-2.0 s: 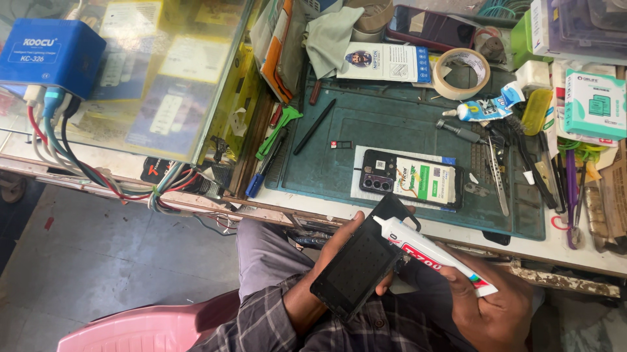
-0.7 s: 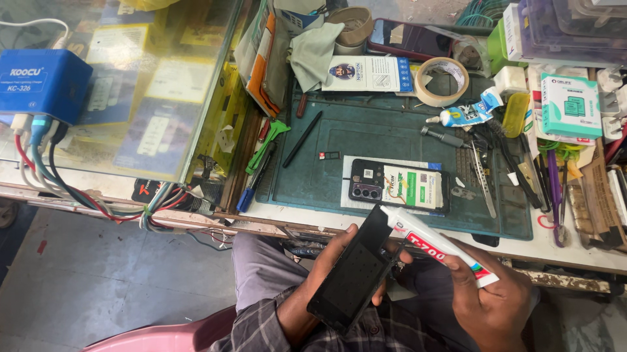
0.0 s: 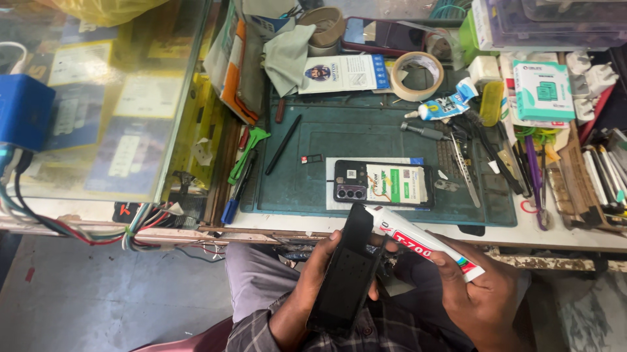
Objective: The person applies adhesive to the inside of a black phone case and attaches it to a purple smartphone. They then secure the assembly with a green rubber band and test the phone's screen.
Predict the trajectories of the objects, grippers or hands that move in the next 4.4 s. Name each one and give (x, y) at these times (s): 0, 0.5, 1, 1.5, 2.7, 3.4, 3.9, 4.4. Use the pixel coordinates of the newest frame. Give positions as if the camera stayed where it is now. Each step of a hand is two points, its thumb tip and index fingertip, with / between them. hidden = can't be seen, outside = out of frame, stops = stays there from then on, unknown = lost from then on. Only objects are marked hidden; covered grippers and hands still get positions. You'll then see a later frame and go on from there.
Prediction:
phone back cover, black inside and purple outside: (347, 271) (346, 270) (346, 271) (346, 270) (346, 270) (363, 268) stops
white and red T-7000 glue tube: (426, 242) (431, 247) (429, 247) (435, 249) (439, 254) (435, 251) (422, 251) (425, 253)
left hand: (333, 235)/(376, 243) (330, 232)/(378, 241) (331, 232)/(380, 240) (330, 230)/(378, 228) (329, 232)/(371, 222) (342, 256)/(359, 209) (343, 273)/(352, 214) (346, 275)/(355, 221)
right hand: (436, 252)/(439, 236) (442, 257)/(444, 240) (440, 259)/(440, 242) (444, 259)/(446, 244) (448, 263)/(452, 248) (446, 264)/(445, 248) (433, 265)/(428, 245) (435, 267)/(433, 248)

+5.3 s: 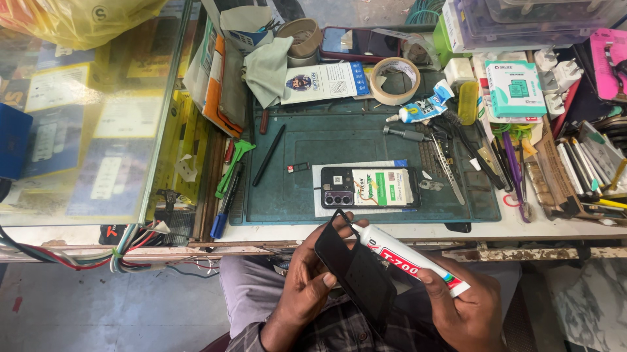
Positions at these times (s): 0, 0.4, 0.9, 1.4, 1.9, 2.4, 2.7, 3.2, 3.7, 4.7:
phone back cover, black inside and purple outside: (355, 272) (352, 268) (352, 268) (350, 267) (348, 263) (344, 261) (343, 259) (340, 257) (336, 255) (329, 250)
white and red T-7000 glue tube: (412, 259) (414, 263) (417, 268) (420, 273) (423, 277) (426, 284) (428, 288) (431, 294) (434, 300) (440, 308)
left hand: (333, 276)/(345, 216) (329, 272)/(337, 213) (328, 271)/(337, 214) (324, 266)/(336, 211) (323, 262)/(335, 210) (318, 258)/(331, 207) (317, 257)/(331, 207) (315, 256)/(329, 205) (309, 253)/(325, 204) (301, 249)/(314, 199)
right hand: (422, 273)/(423, 257) (424, 276)/(425, 259) (428, 280)/(427, 262) (430, 285)/(429, 268) (433, 288)/(434, 275) (437, 295)/(434, 279) (439, 299)/(436, 284) (442, 304)/(439, 288) (446, 312)/(442, 296) (451, 319)/(449, 304)

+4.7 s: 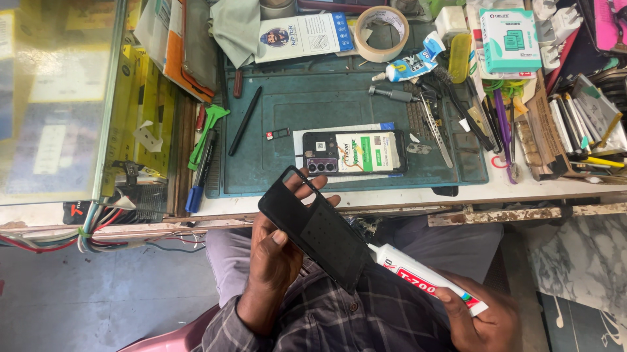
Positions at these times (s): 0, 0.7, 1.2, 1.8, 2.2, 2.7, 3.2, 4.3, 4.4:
phone back cover, black inside and purple outside: (315, 229) (308, 226) (307, 226) (304, 225) (301, 224) (301, 222) stops
white and red T-7000 glue tube: (430, 280) (430, 285) (430, 281) (432, 284) (423, 292) (423, 296) (419, 301) stops
left hand: (282, 231)/(297, 174) (277, 230)/(293, 172) (276, 229)/(293, 174) (272, 226)/(288, 173) (269, 226)/(285, 171) (270, 224)/(286, 169) stops
right hand: (441, 291)/(439, 276) (443, 297)/(440, 281) (441, 292)/(439, 279) (445, 297)/(443, 281) (435, 303)/(433, 284) (434, 307)/(433, 283) (430, 312)/(427, 285) (424, 315)/(420, 287) (424, 318)/(422, 288)

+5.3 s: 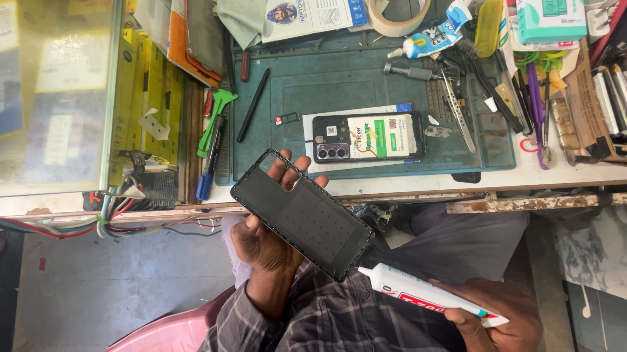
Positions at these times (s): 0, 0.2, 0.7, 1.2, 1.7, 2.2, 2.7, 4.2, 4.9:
phone back cover, black inside and purple outside: (303, 215) (302, 216) (302, 216) (297, 214) (279, 193) (314, 206) (328, 226) (335, 258) (333, 255)
white and red T-7000 glue tube: (436, 294) (438, 288) (440, 283) (478, 253) (417, 181) (415, 158) (366, 165) (386, 200) (385, 199)
small white glue cap: (491, 105) (491, 105) (491, 105) (491, 105) (491, 105) (491, 105) (491, 105) (421, 144) (418, 147)
left hand: (252, 217)/(277, 159) (251, 216)/(276, 161) (251, 217)/(276, 160) (249, 214)/(274, 159) (228, 185)/(274, 123) (262, 164)/(329, 142) (282, 175)/(364, 164) (336, 234)/(384, 222) (338, 229)/(381, 223)
right hand: (450, 310)/(445, 276) (452, 305)/(449, 274) (449, 297)/(449, 270) (497, 260)/(483, 256) (430, 214)/(413, 197) (411, 197)/(410, 167) (377, 211)/(371, 177) (430, 149)/(411, 141) (425, 148)/(408, 144)

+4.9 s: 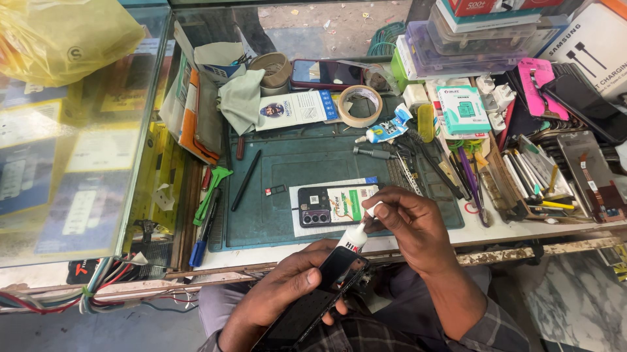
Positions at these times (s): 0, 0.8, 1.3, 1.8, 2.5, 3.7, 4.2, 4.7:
phone back cover, black inside and purple outside: (313, 298) (312, 303) (316, 302) (323, 296) (286, 251) (345, 195) (343, 203) (343, 206)
white and red T-7000 glue tube: (350, 243) (351, 248) (357, 250) (361, 249) (407, 115) (400, 117) stops
small white glue cap: (374, 209) (375, 218) hidden hidden hidden (423, 135) stops
left hand: (316, 271)/(351, 270) (325, 273)/(355, 275) (332, 273)/(358, 274) (340, 268)/(364, 267) (238, 209)/(306, 195) (268, 220)/(257, 190) (285, 231)/(282, 198) (290, 234)/(285, 192)
right hand: (378, 209)/(366, 207) (379, 222)/(365, 211) (362, 235)/(378, 236) (369, 232)/(377, 230) (413, 125)/(430, 121) (369, 224)/(357, 185) (367, 229)/(354, 191) (371, 234)/(358, 192)

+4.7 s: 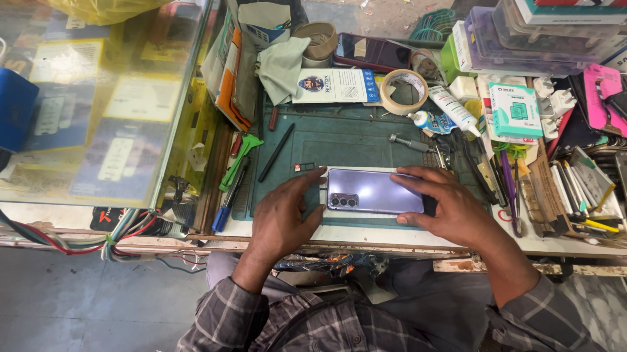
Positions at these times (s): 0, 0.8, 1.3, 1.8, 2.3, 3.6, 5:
left hand: (321, 210)/(323, 167) (327, 206)/(331, 150) (328, 205)/(326, 147) (325, 206)/(322, 145) (325, 205)/(324, 145) (264, 262)/(251, 240) (336, 270)/(338, 258)
right hand: (400, 224)/(394, 179) (406, 219)/(399, 174) (345, 232)/(336, 201) (357, 223)/(351, 198) (372, 237)/(366, 217) (400, 284)/(399, 263) (463, 252)/(473, 234)

